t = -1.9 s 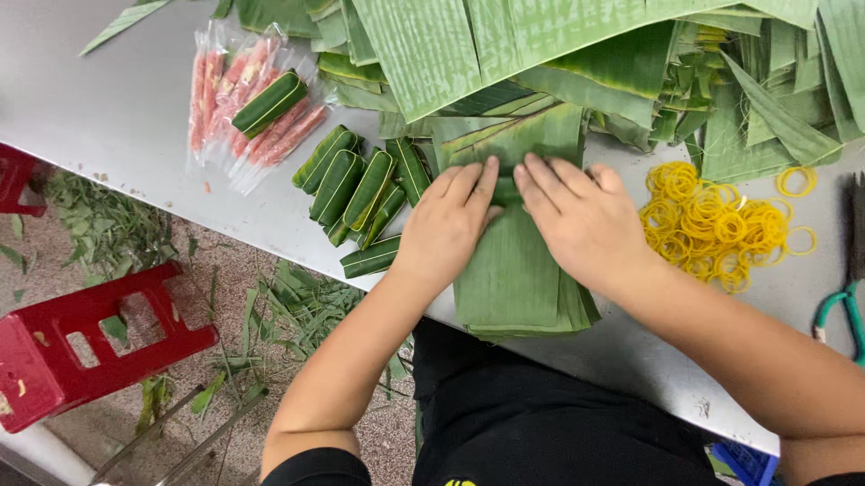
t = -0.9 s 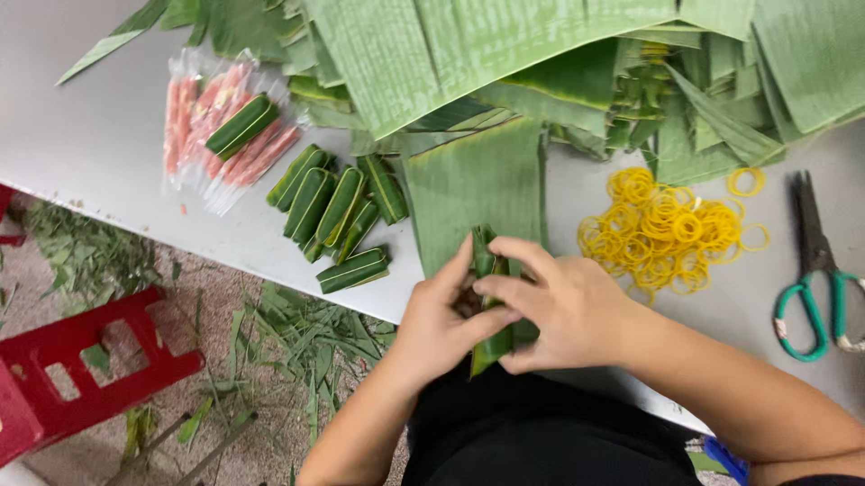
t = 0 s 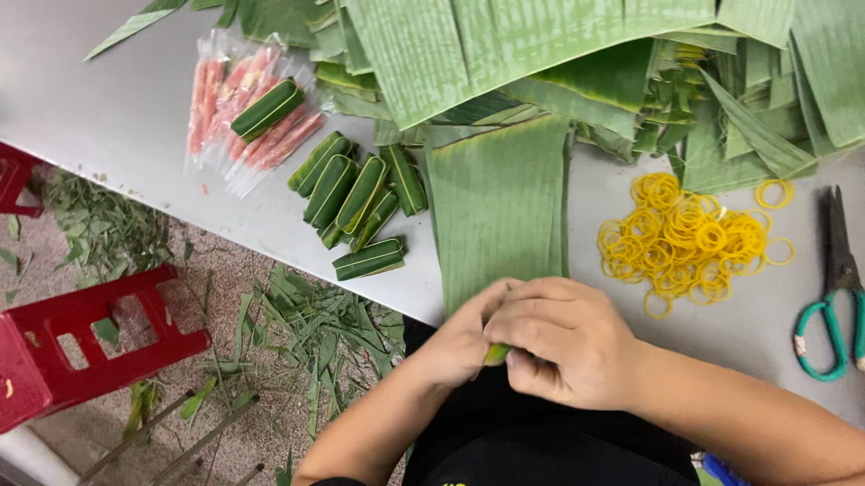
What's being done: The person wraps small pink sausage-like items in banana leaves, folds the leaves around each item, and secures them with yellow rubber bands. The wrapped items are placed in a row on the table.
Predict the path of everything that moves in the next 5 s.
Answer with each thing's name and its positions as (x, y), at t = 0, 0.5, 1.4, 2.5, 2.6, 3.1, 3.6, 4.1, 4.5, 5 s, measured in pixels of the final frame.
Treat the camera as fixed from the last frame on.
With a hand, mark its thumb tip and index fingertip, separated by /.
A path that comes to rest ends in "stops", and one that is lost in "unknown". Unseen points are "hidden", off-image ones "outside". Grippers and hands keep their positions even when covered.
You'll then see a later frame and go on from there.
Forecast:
rolled banana leaf parcel: (497, 351) (510, 321) (533, 328) (529, 340) (500, 297) (379, 262) (500, 313) (495, 377) (307, 307) (307, 215)
yellow rubber band: hidden hidden hidden (551, 283) (520, 310) (477, 313) (541, 327) (531, 366) (349, 291) hidden
left hand: (519, 354)/(539, 301) (519, 383)/(509, 267) (553, 380)/(513, 273) (525, 389)/(520, 268) (518, 350)/(493, 232) (431, 320)/(426, 217) (533, 354)/(465, 255) (481, 438)/(507, 308) (377, 341)/(322, 229) (372, 228)/(312, 179)
right hand: (505, 352)/(495, 332) (536, 308)/(523, 268) (669, 226)/(689, 218) (571, 302)/(572, 301) (549, 350)/(552, 349) (546, 388)/(537, 379) (541, 345)/(510, 319) (548, 306)/(535, 319) (477, 286)/(475, 269) (453, 136)/(437, 88)

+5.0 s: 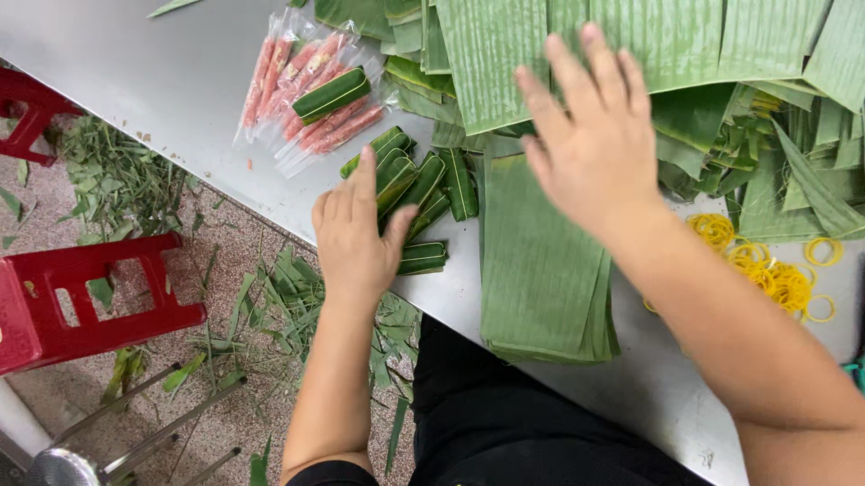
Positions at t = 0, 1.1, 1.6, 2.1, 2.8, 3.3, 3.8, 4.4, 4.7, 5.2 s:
rolled banana leaf parcel: (392, 186) hidden (373, 181) stops
torn banana leaf strips: hidden (340, 127) (284, 177) (451, 176) (510, 227) (315, 198) (368, 61) (543, 238) (559, 291) (561, 332)
large ribbed banana leaf: (574, 51) (551, 66) (575, 46) (607, 21) (623, 11) (623, 11) outside (605, 10) stops
left hand: (420, 214)/(373, 156) (339, 149)/(340, 112) (294, 181)/(304, 161) (472, 218)/(470, 192) (485, 239)/(530, 225) (336, 199)/(319, 160) (391, 43)/(391, 7) (540, 314)/(561, 291) (523, 231)/(567, 236) (582, 342)/(589, 320)
right hand: (522, 135)/(519, 85) (543, 157)/(556, 55) unknown

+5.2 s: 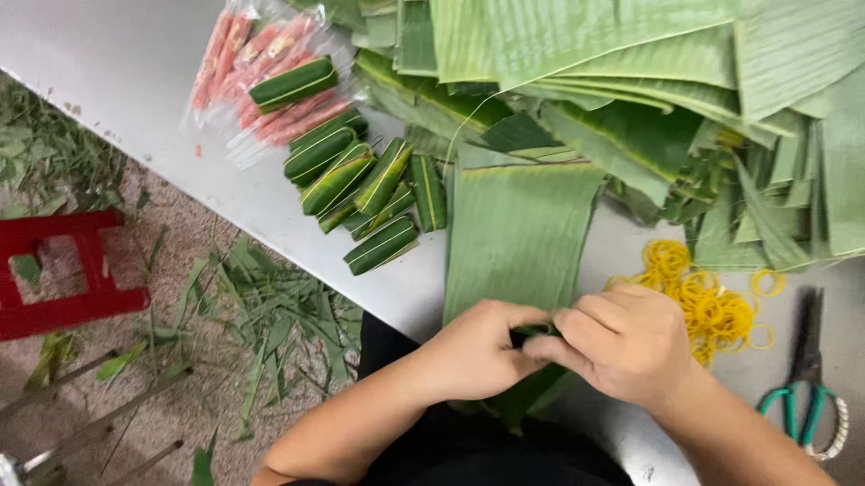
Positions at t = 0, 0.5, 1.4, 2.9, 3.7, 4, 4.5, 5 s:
yellow-edged banana leaf wrapper: (518, 250) (518, 250) (518, 250) (518, 250) (518, 250) (532, 241) stops
torn banana leaf strips: (531, 344) (559, 253) (516, 268) (527, 244) (516, 246) (508, 263) (516, 241) (508, 240)
left hand: (551, 356)/(559, 333) (288, 166)/(257, 128) (415, 264)/(419, 247) (515, 290)/(518, 267) (478, 360)/(505, 326) (481, 349)/(503, 320) (509, 258)/(504, 240) (503, 273)/(498, 254)
right hand: (539, 341)/(559, 314) (578, 311)/(573, 278) (499, 327)/(492, 276) (533, 304)/(536, 280) (527, 291)/(526, 261) (524, 324)/(524, 280) (523, 297)/(529, 263) (526, 280)/(525, 257)

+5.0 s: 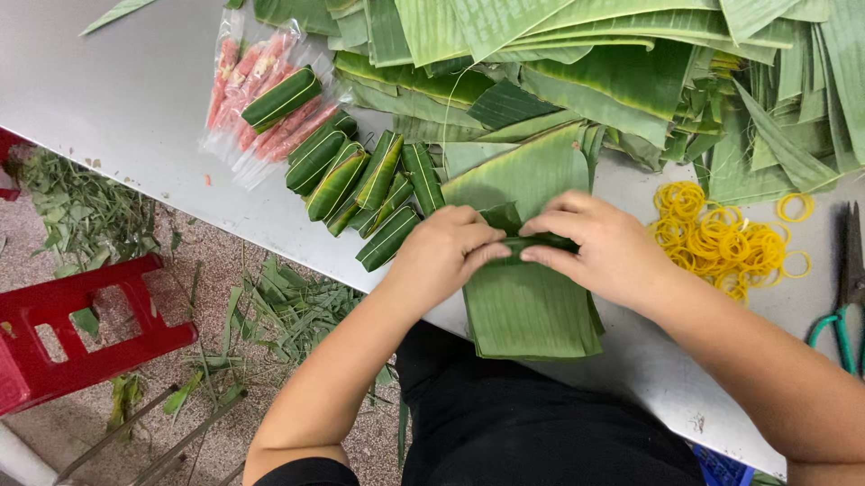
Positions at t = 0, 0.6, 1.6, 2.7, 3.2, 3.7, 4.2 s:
yellow-edged banana leaf wrapper: (524, 216) (514, 186) (497, 279) (515, 337) (559, 335) (561, 330) (512, 293)
left hand: (505, 256)/(497, 238) (497, 227)/(491, 181) (510, 303)/(492, 242) (496, 329)/(557, 319) (539, 388)/(555, 285) (563, 384)/(554, 273) (527, 353)/(496, 236)
right hand: (529, 260)/(525, 237) (535, 228)/(520, 196) (522, 338)/(497, 285) (524, 343)/(513, 320) (562, 282)/(546, 279) (579, 274)/(542, 277) (651, 229)/(662, 228)

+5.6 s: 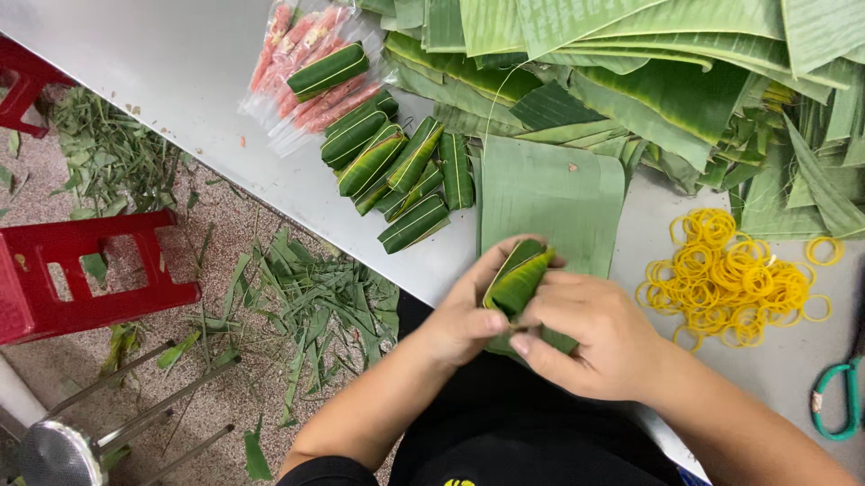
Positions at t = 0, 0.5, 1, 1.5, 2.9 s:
yellow-edged banana leaf wrapper: (518, 278) (500, 317) (505, 278) (490, 314) (415, 236)
yellow rubber band: (511, 281) (543, 274) (520, 291) (496, 299) hidden
left hand: (499, 321)/(539, 241) (517, 336)/(470, 303) (533, 329)/(486, 221) (480, 395)/(491, 255) (402, 243)/(406, 204)
right hand: (526, 344)/(535, 330) (556, 285)/(552, 227) (515, 332)/(512, 275) (518, 291)/(516, 289) (410, 186)/(392, 144)

